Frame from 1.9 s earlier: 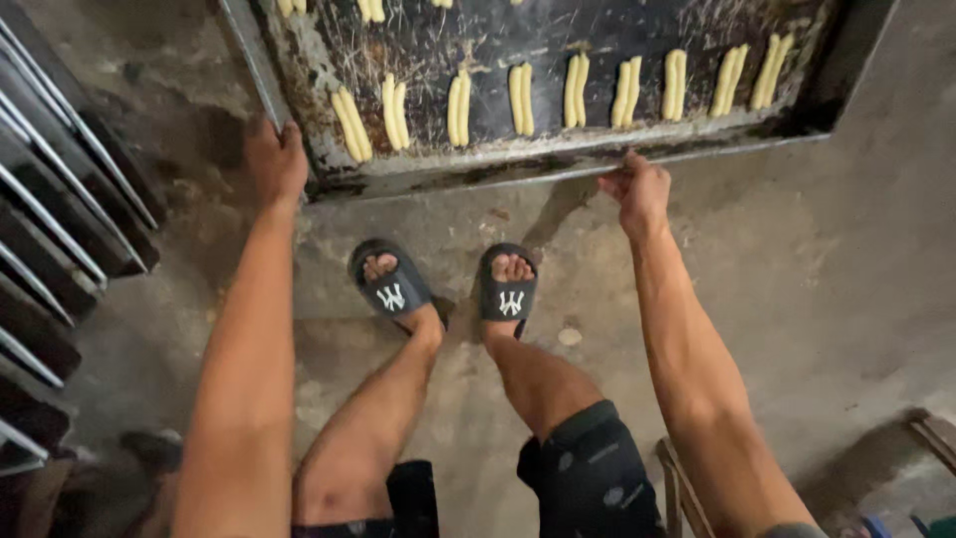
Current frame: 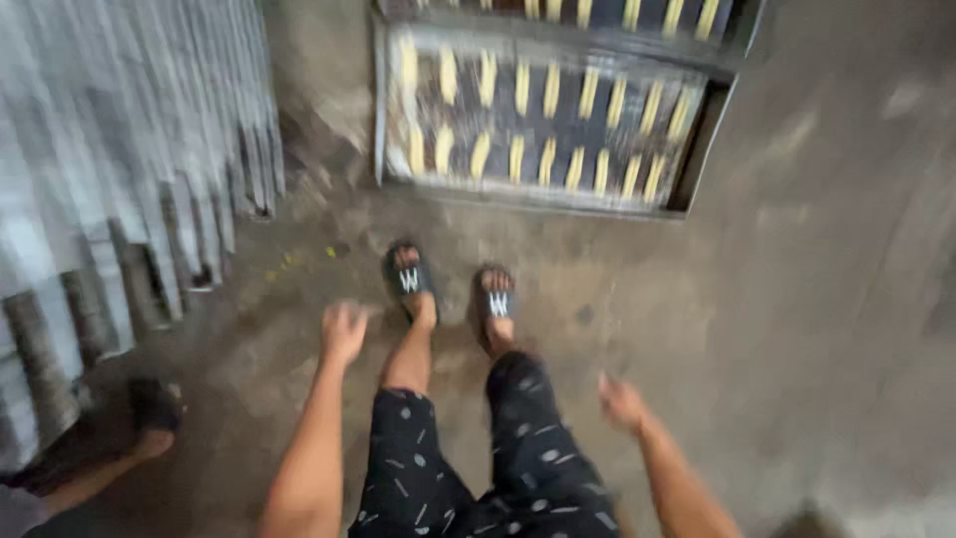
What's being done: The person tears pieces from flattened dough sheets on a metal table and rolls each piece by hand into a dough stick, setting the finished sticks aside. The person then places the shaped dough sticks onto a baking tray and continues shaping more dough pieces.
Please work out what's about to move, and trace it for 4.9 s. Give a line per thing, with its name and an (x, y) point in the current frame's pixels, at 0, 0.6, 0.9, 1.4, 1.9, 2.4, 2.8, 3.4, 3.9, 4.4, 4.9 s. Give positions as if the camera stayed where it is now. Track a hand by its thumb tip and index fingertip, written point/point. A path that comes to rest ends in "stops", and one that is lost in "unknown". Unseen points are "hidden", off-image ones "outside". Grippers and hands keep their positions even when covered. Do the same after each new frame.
left hand: (378, 285)/(354, 267) outside outside outside outside outside outside outside outside outside outside
right hand: (575, 349)/(582, 374) (642, 388)/(648, 387) (500, 447)/(516, 423) outside outside outside outside outside outside outside outside

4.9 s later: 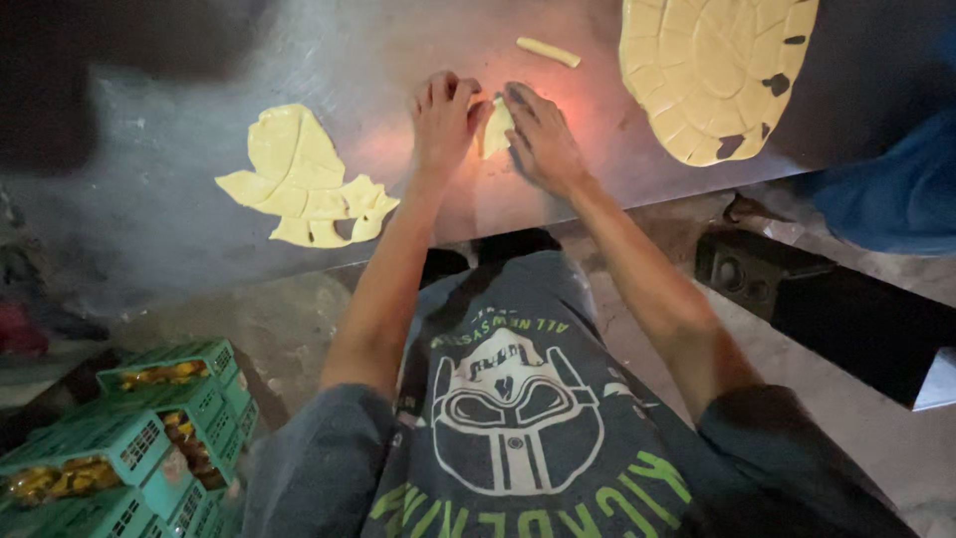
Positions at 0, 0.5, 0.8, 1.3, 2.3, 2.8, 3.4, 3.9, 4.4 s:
small yellow dough piece: (497, 127) (494, 108) (497, 125) (503, 139) (500, 141) hidden hidden hidden hidden
left hand: (492, 99)/(479, 81) (445, 113)/(446, 98) (488, 101)/(483, 85) (496, 108)/(498, 92) (488, 140)/(487, 120) (403, 217)/(400, 205) (289, 271)/(287, 259) (265, 269)/(266, 259) (263, 274)/(262, 264)
right hand: (506, 136)/(505, 95) (491, 135)/(469, 99) (511, 84)/(495, 65) (489, 104)/(486, 89) (504, 139)/(500, 124) unknown

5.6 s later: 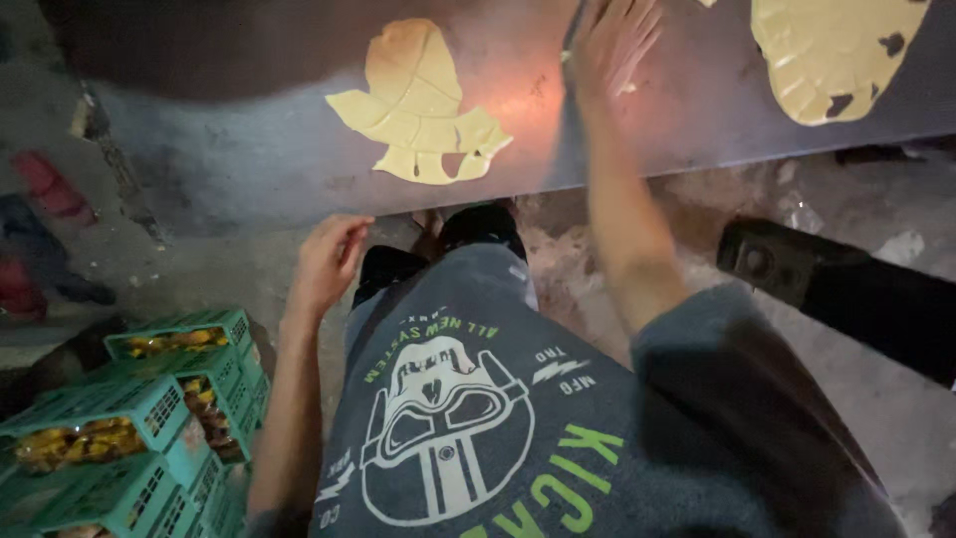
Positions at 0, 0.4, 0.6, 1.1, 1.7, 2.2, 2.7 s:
small yellow dough piece: (597, 72) (595, 53) (566, 115) (576, 115) (563, 118) stops
yellow dough stick: hidden hidden hidden hidden outside (598, 73) (586, 101)
left hand: (363, 234)/(367, 221) (379, 228)/(384, 217) (436, 216)/(441, 206) (546, 103)/(557, 81) outside (534, 63)/(542, 47) (530, 100)/(532, 90)
right hand: (580, 17)/outside outside (541, 156)/(579, 120) (609, 114)/(617, 95) outside (610, 101)/(611, 93) (602, 128)/(606, 116)

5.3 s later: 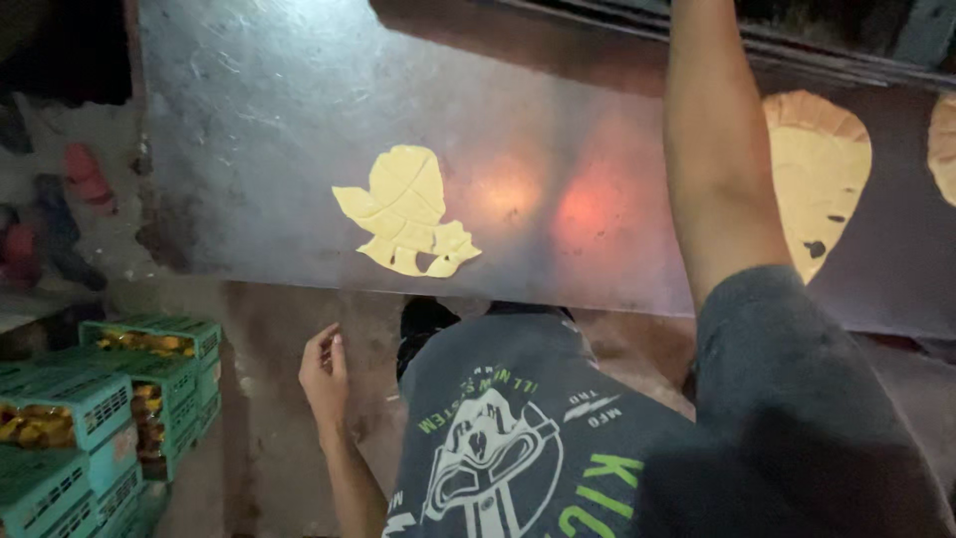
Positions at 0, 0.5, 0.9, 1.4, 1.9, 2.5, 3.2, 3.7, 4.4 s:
small yellow dough piece: hidden hidden hidden (474, 244) (471, 249) (607, 226) (507, 224) (497, 230) (508, 220)
left hand: (334, 339)/(333, 326) (340, 317)/(338, 306) (337, 243)/(339, 231) (404, 258)/(413, 249) (449, 286)/(460, 273) (490, 273)/(495, 259) (509, 234)/(515, 204) (495, 251)/(506, 211) (499, 224)/(500, 218)

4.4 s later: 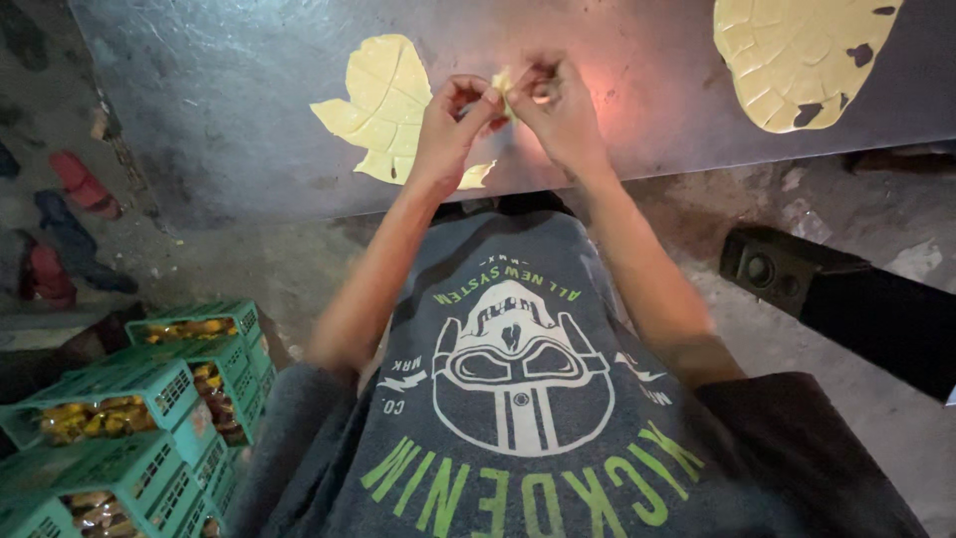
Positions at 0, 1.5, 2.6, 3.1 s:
small yellow dough piece: (502, 91) (527, 73) (506, 60) (532, 98)
left hand: (493, 92)/(492, 88) (514, 72)/(515, 63) (467, 4)/(499, 38) (517, 41)/(541, 63)
right hand: (512, 93)/(527, 63) (534, 65)/(531, 57) outside/(532, 41) (563, 106)/(547, 96)

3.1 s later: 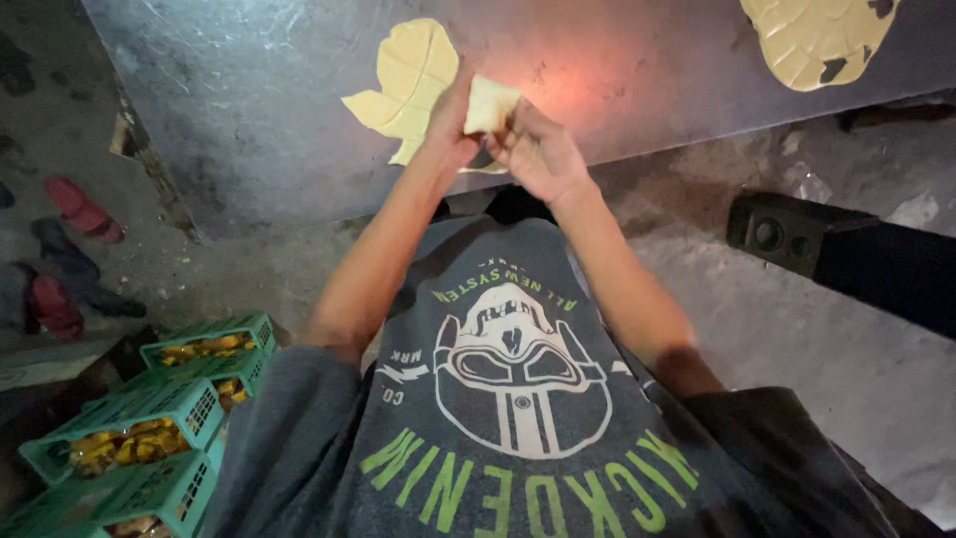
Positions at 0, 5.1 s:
left hand: (469, 54)/(494, 72) (451, 184)/(446, 180)

